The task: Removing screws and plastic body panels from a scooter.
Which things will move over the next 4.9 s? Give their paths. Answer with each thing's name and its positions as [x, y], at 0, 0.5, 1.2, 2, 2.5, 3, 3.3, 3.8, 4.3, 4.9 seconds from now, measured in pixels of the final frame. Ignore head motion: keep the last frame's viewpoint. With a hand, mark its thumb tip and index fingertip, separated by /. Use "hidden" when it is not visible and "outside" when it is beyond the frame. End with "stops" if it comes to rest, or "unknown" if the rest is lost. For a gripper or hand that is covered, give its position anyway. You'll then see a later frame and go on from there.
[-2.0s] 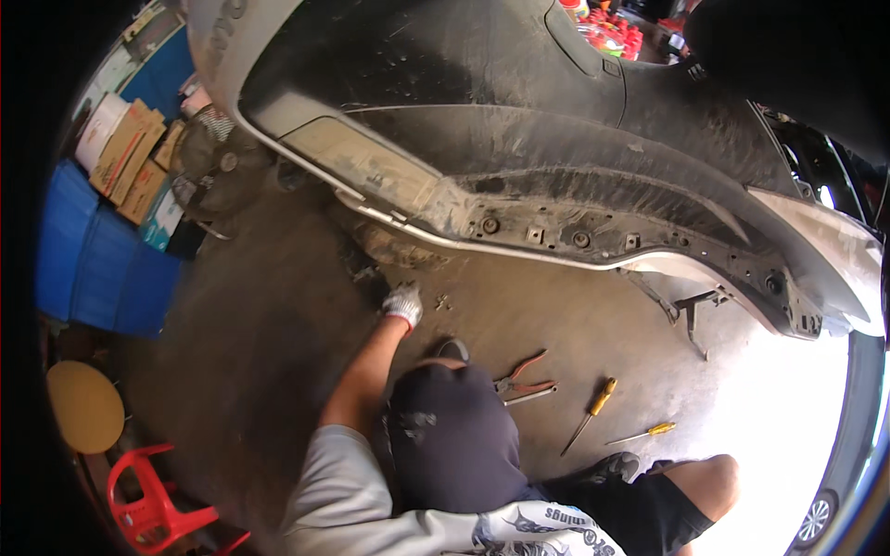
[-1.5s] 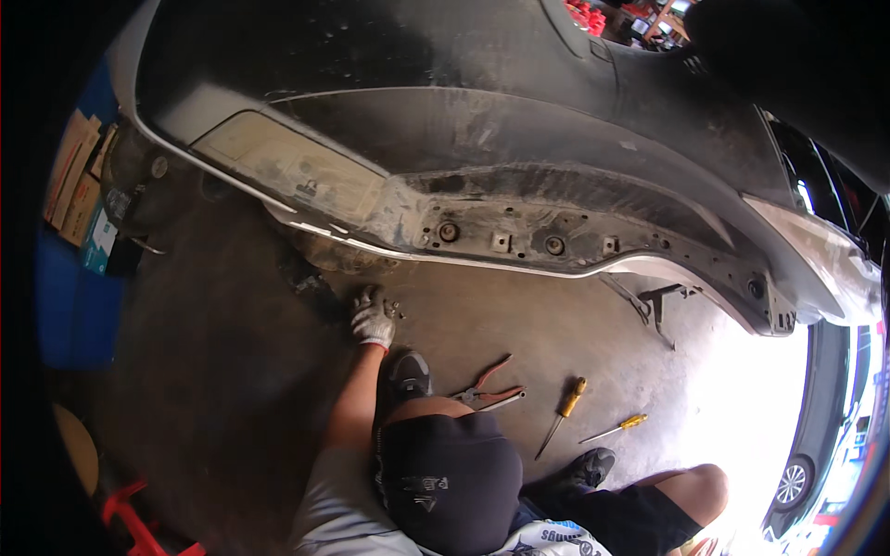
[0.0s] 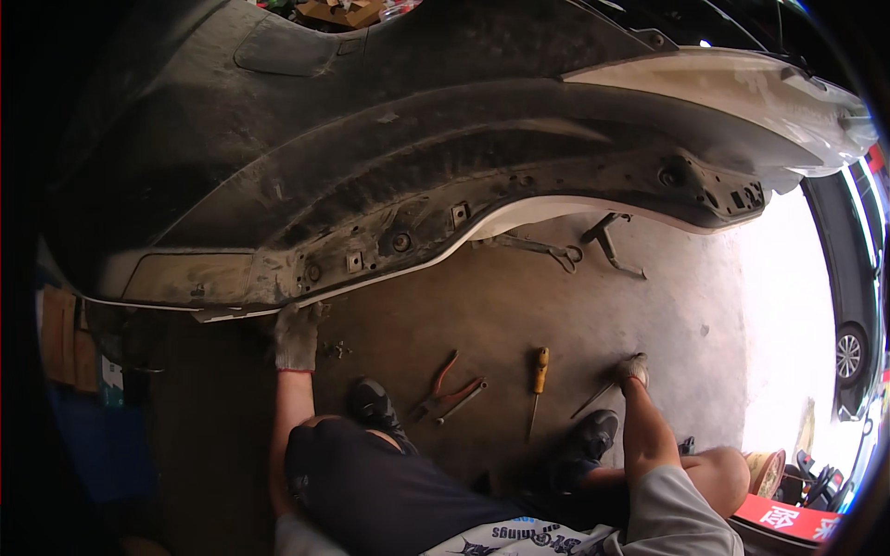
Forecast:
small yellow-handled screwdriver: [606, 386] [583, 316] [483, 215] [484, 204] [418, 226] [419, 210] [416, 204] [444, 174] [465, 140] [426, 147]
left hand: [284, 310]/[291, 299] [314, 291]/[318, 288] [325, 282]/[308, 269] [265, 287]/[265, 276] [318, 275]/[321, 279] [317, 282]/[315, 280] [318, 280]/[317, 280] [316, 287]/[303, 277] [317, 286]/[306, 281] [306, 292]/[315, 283]
right hand: [627, 360]/[637, 357] [625, 251]/[636, 212] [631, 146]/[635, 91] [602, 104]/[591, 70] [588, 108]/[577, 58] [568, 107]/[558, 62] [565, 103]/[553, 60] [556, 46]/[542, 43] [541, 31]/[526, 31] [510, 66]/[511, 62]

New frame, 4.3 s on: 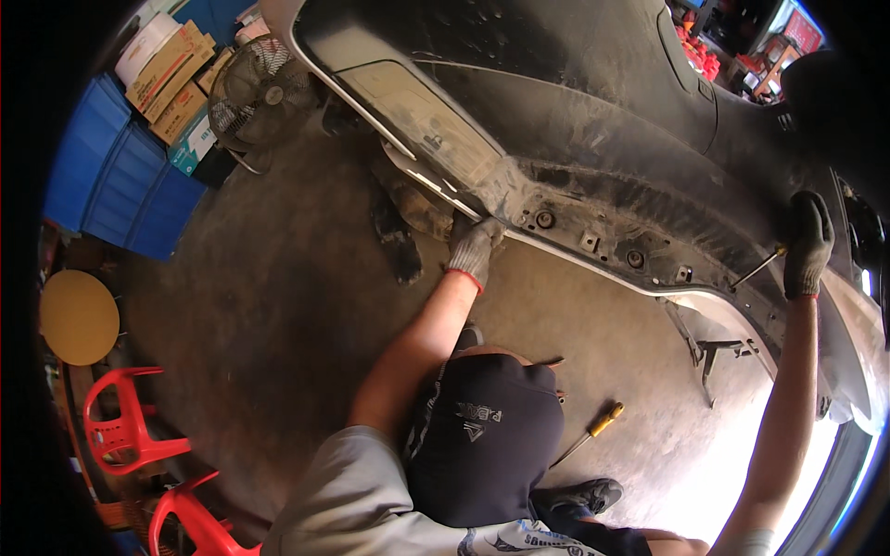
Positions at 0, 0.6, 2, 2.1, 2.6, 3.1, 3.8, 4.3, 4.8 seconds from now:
small yellow-handled screwdriver: [769, 259] [771, 254] [785, 274] [789, 280] [789, 276] [789, 279] [787, 276] [788, 280] [790, 286]
right hand: [809, 205]/[800, 193] [787, 216]/[786, 211] [793, 239]/[790, 229] [793, 237]/[791, 229] [790, 234]/[787, 221] [798, 234]/[796, 231] [797, 237]/[795, 233] [795, 240]/[792, 228] [793, 243]/[791, 223]

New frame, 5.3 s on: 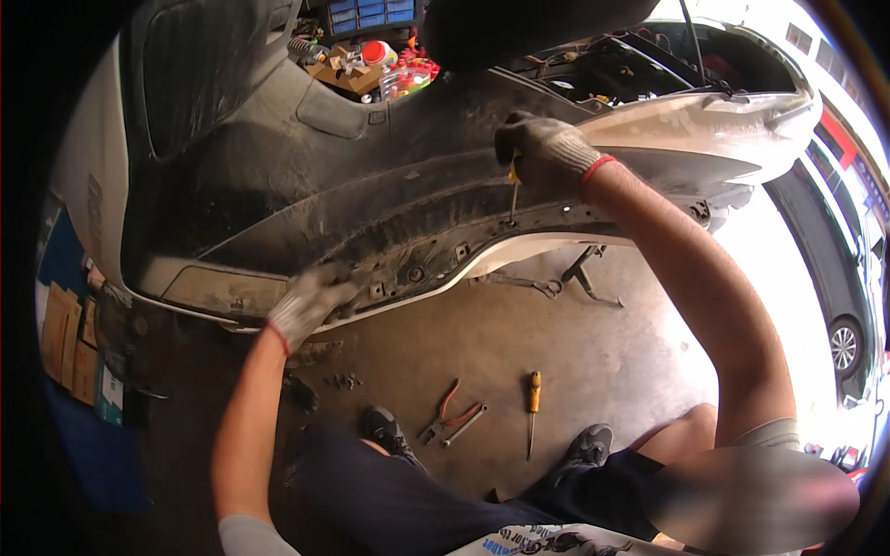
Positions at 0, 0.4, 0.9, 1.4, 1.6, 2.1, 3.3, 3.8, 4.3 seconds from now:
small yellow-handled screwdriver: [515, 183] [574, 222] [650, 254] [604, 338] [594, 354] [591, 389] [544, 366] hidden hidden
left hand: [356, 291]/[359, 294] [488, 237]/[491, 217] [495, 231]/[484, 220] [476, 330]/[470, 329] [398, 374]/[392, 378] [404, 371]/[392, 366] [402, 290]/[406, 285] stops
right hand: [520, 157]/[506, 151] [577, 241]/[565, 243] [632, 264]/[623, 258] [608, 318]/[606, 307] [605, 332]/[605, 325] [589, 370]/[589, 368] [537, 264]/[534, 258] [532, 293]/[524, 290] [544, 251]/[519, 240]

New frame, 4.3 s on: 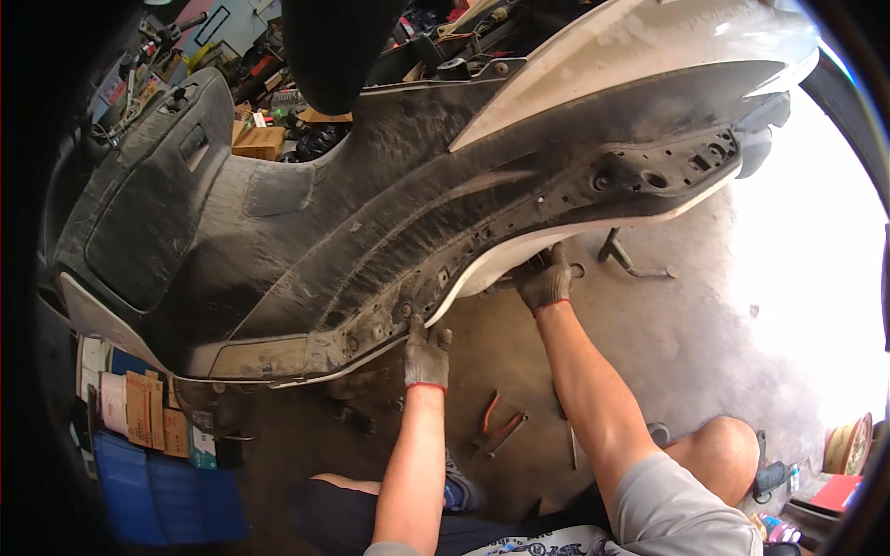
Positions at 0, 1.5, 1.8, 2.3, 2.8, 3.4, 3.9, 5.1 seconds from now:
long white side trim panel: [491, 264] [488, 280] [492, 277] [495, 283] [497, 267] [494, 268] [486, 270] [493, 265]
left hand: [412, 317]/[422, 312] [390, 343]/[389, 339] [395, 345]/[395, 341] [408, 346]/[411, 337] [400, 345]/[405, 337] [399, 337]/[418, 340] [573, 210]/[578, 197] [591, 178]/[597, 166]
right hand: [562, 240]/[533, 233] [553, 245]/[526, 233] [553, 242]/[527, 229] [557, 247]/[526, 235] [573, 243]/[563, 242] [626, 207]/[608, 186] [593, 216]/[598, 211] [629, 236]/[628, 227]

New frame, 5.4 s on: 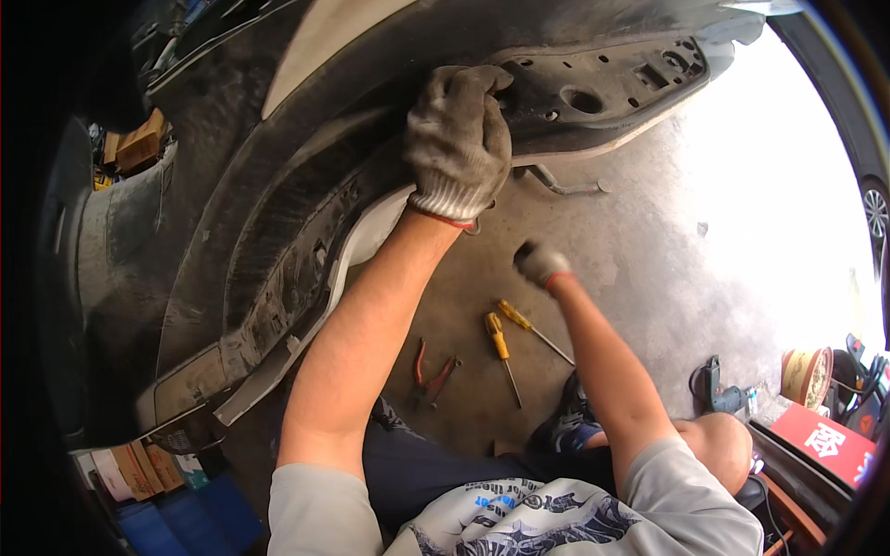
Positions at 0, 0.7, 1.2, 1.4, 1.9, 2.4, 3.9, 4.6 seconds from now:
small yellow-handled screwdriver: [531, 328] [633, 220] outside outside hidden hidden [521, 10] outside
left hand: [483, 94]/[497, 81] [477, 107]/[490, 90] [480, 128]/[493, 102] [481, 130]/[491, 103] [488, 136]/[490, 103] [548, 126]/[531, 81] [575, 87]/[554, 85] [575, 86]/[553, 82]
right hand: [519, 259]/[524, 256] [628, 226]/[560, 131] unknown

